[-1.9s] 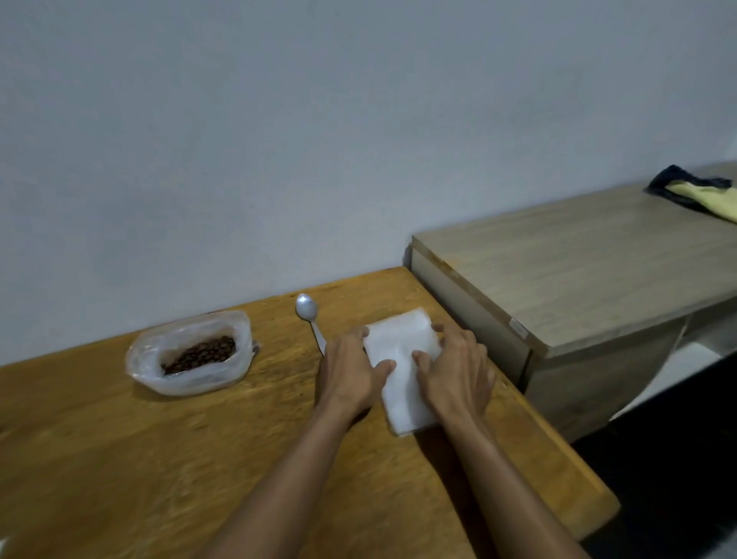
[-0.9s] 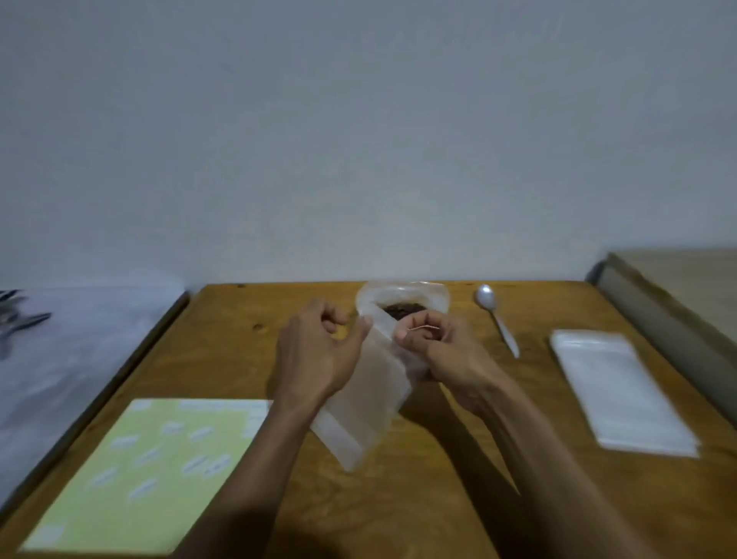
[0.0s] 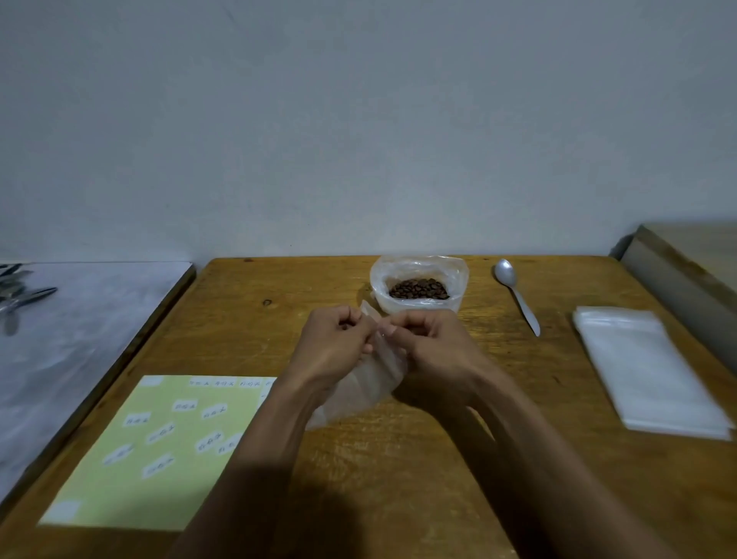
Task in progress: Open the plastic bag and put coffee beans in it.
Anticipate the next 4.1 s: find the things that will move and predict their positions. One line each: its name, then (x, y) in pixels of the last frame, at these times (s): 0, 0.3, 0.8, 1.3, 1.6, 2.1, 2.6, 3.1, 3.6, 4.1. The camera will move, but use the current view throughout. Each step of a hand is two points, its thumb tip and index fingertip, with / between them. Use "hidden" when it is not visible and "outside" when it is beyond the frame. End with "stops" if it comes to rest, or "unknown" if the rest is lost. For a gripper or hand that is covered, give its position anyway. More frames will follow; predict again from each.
translucent zip bag: (359, 380) (364, 384) (366, 378) (377, 337) (377, 342) (386, 349) (372, 332) (367, 321) (370, 318) (374, 318)
metal spoon: (516, 295) (516, 295) (516, 295) (516, 295) (516, 295) (513, 287) (530, 252) (455, 292) (458, 278) (454, 293)
left hand: (374, 318)/(375, 334) (389, 305)/(383, 342) (376, 323)/(359, 347) (402, 394)/(379, 283) (405, 395)/(386, 289) (425, 374)/(394, 304) (409, 360)/(366, 280) (400, 347)/(366, 277) (400, 338)/(365, 275) (408, 336)/(366, 272)
right hand: (387, 327)/(375, 331) (383, 326)/(382, 349) (403, 323)/(400, 329) (403, 333)/(389, 314) (401, 344)/(378, 317) (516, 297)/(519, 294) (554, 251)/(546, 261) (465, 284)/(460, 292) (477, 266)/(475, 280) (459, 285)/(455, 298)

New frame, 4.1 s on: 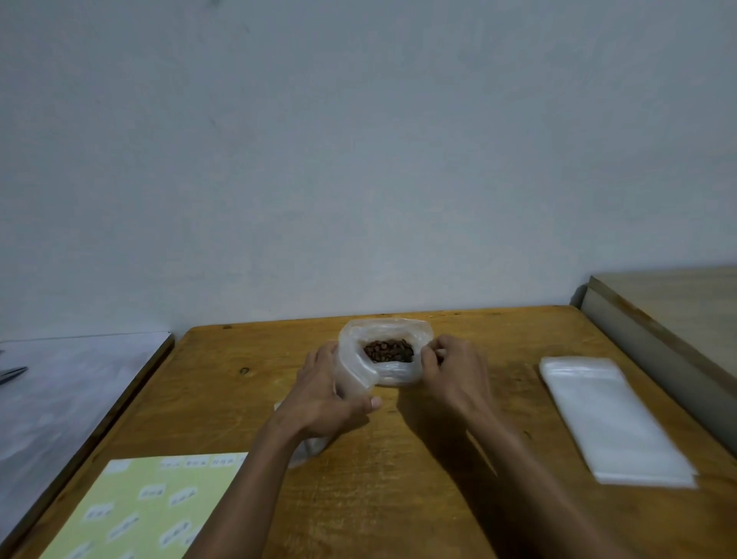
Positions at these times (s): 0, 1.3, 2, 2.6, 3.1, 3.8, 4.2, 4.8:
translucent zip bag: (348, 383) (353, 383) (352, 388) (351, 386) (325, 377) (358, 357) (366, 368) (359, 391)
metal spoon: (424, 353) (420, 358) (442, 351) (436, 345) (428, 353) (419, 363) stops
left hand: (381, 400)/(339, 336) (388, 406)/(346, 338) (386, 409)/(342, 341) (387, 404)/(341, 339) (367, 384)/(311, 327) (325, 320)/(330, 321) (357, 327)/(356, 326) (329, 331)/(334, 349)
right hand: (427, 346)/(425, 358) (430, 350)/(425, 357) (464, 338)/(461, 346) (462, 334)/(448, 346) (352, 350)/(366, 349) (370, 317)/(379, 310) (372, 323)/(375, 325) (382, 330)/(383, 338)

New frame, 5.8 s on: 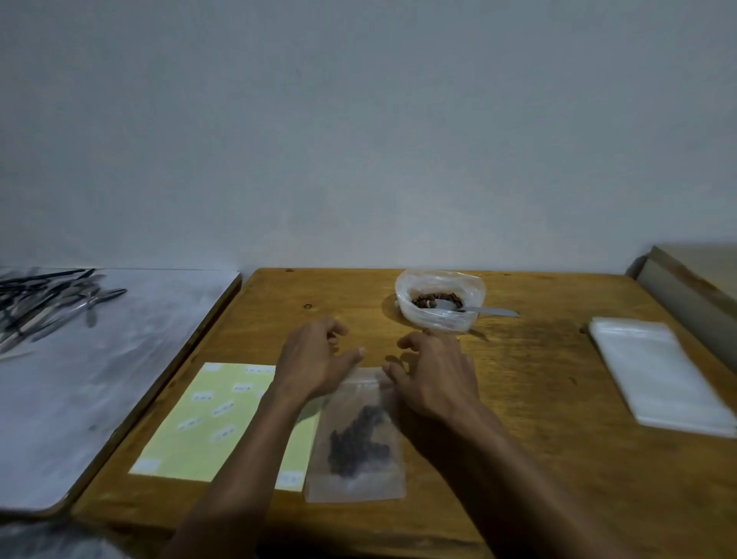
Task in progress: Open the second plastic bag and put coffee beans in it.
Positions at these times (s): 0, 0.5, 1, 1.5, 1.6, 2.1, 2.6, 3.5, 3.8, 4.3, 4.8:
translucent zip bag: (660, 375) (660, 375) (660, 365) (655, 338) (629, 338) (458, 297) (421, 296) (438, 285) (439, 294) (423, 307) (418, 319)
left hand: (365, 347)/(346, 328) (592, 310)/(577, 298) (642, 373)/(606, 329) (620, 290)/(615, 300) (596, 286)/(595, 299) (467, 248)/(438, 281) (423, 248)/(416, 276) (466, 346)/(434, 237) (445, 333)/(431, 257) (447, 338)/(426, 276) (433, 352)/(412, 289)
right hand: (384, 360)/(399, 336) (625, 315)/(628, 307) (672, 359)/(704, 337) (682, 330)/(691, 319) (659, 313)/(674, 295) (458, 281)/(461, 282) (430, 269)/(416, 269) (463, 291)/(445, 287) (464, 292)/(462, 280) (450, 300)/(444, 284) (488, 298)/(486, 301)

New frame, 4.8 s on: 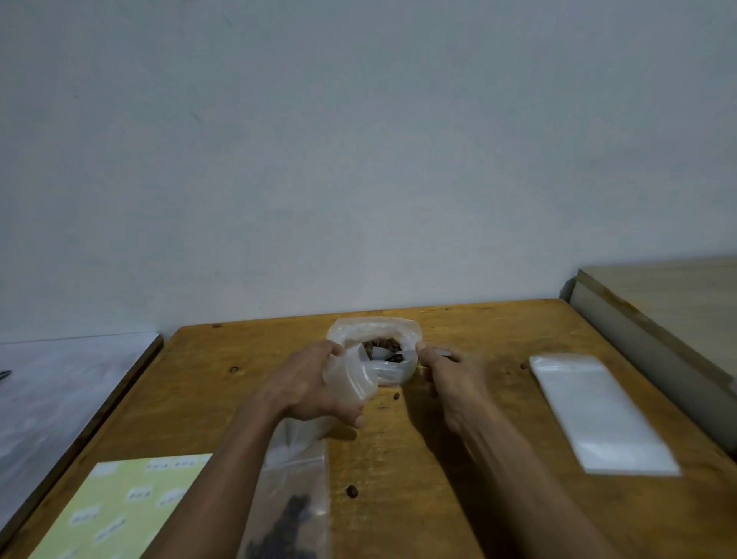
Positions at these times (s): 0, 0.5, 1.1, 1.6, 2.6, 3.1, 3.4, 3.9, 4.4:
translucent zip bag: (343, 385) (347, 382) (346, 378) (345, 380) (348, 382) (342, 382) (345, 381) (312, 381) (313, 367)
left hand: (363, 420)/(342, 343) (370, 417)/(342, 348) (372, 406)/(336, 347) (374, 407)/(339, 346) (375, 407)/(338, 345) (373, 406)/(335, 346) (375, 405)/(337, 345) (358, 391)/(316, 332) (303, 342)/(285, 322)
right hand: (420, 347)/(420, 349) (432, 350)/(423, 354) (422, 337)/(413, 343) (430, 352)/(418, 362) (427, 343)/(418, 342) (449, 338)/(441, 338) (429, 334)/(419, 344) (419, 349)/(432, 340) (353, 311)/(353, 318)

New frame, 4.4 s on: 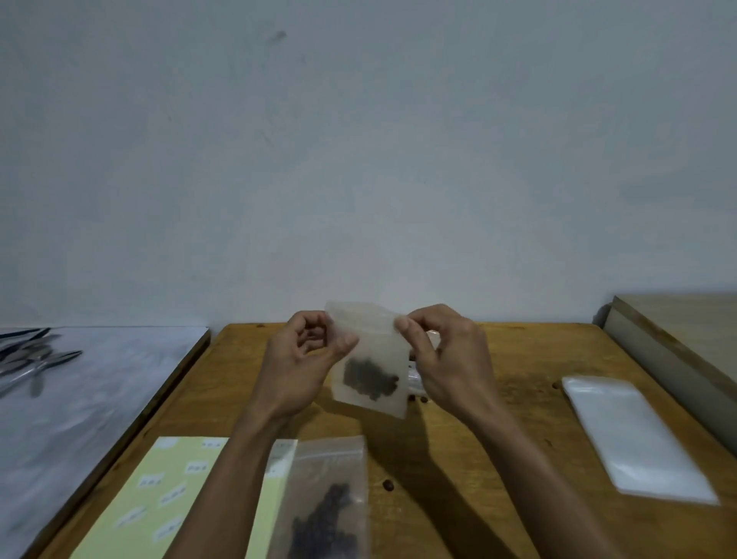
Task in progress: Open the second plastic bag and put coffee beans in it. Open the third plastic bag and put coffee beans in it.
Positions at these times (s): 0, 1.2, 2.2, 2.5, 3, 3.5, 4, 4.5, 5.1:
translucent zip bag: (370, 361) (414, 473) (413, 501) stops
translucent zip bag: (636, 438) (636, 438) (636, 438) (636, 438) (650, 416) (493, 426) (386, 407) (397, 410) (385, 418)
left hand: (356, 340)/(337, 323) (397, 396)/(400, 399) (529, 393)/(512, 375) (622, 441)/(584, 398) (622, 401)/(567, 367) (490, 369)/(491, 380) (402, 334)/(383, 366) (412, 353)/(391, 382) (400, 363)/(381, 385)
right hand: (402, 316)/(400, 322) (424, 402)/(423, 401) (558, 393)/(570, 380) (618, 430)/(660, 410) (681, 405)/(679, 390) (529, 363)/(547, 334) (392, 373)/(391, 367) (400, 372)/(391, 371) (413, 383)/(391, 371)

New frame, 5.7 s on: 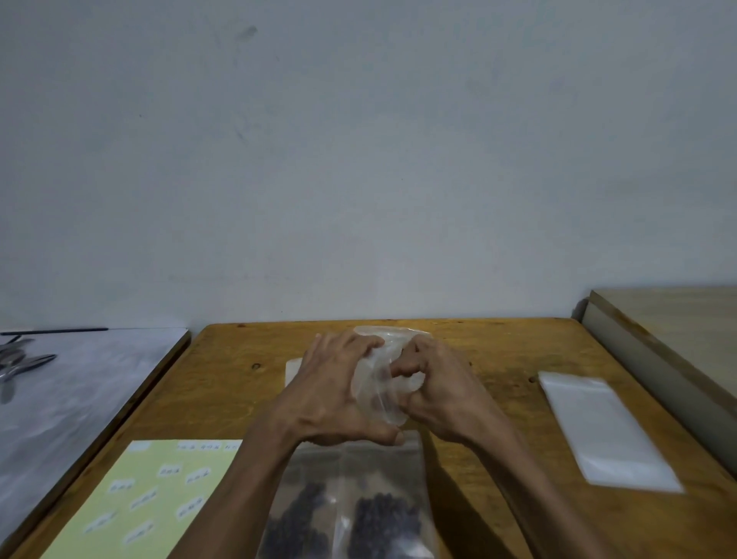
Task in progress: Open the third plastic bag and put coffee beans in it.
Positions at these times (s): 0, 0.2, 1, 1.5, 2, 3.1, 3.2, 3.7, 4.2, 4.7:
translucent zip bag: (373, 386) (367, 389) (336, 376) (340, 376) (339, 377) (356, 379) (358, 379) (363, 379) stops
metal spoon: hidden hidden (422, 368) (415, 352) (429, 350) (433, 357) (429, 358) (425, 374) (435, 358) (437, 364)
left hand: (404, 438)/(387, 343) (398, 439)/(386, 347) (369, 405)/(346, 345) (379, 394)/(350, 350) (381, 400)/(353, 354) (386, 401)/(355, 349) (388, 400)/(356, 348) (393, 400)/(359, 345) stops
right hand: (385, 393)/(377, 374) (388, 391)/(373, 371) (422, 368)/(450, 350) (417, 343)/(418, 344) (425, 359)/(426, 354) (449, 346)/(441, 351) (440, 346)/(431, 351) (433, 366)/(424, 378) (451, 349)/(443, 355) (441, 351)/(433, 359)

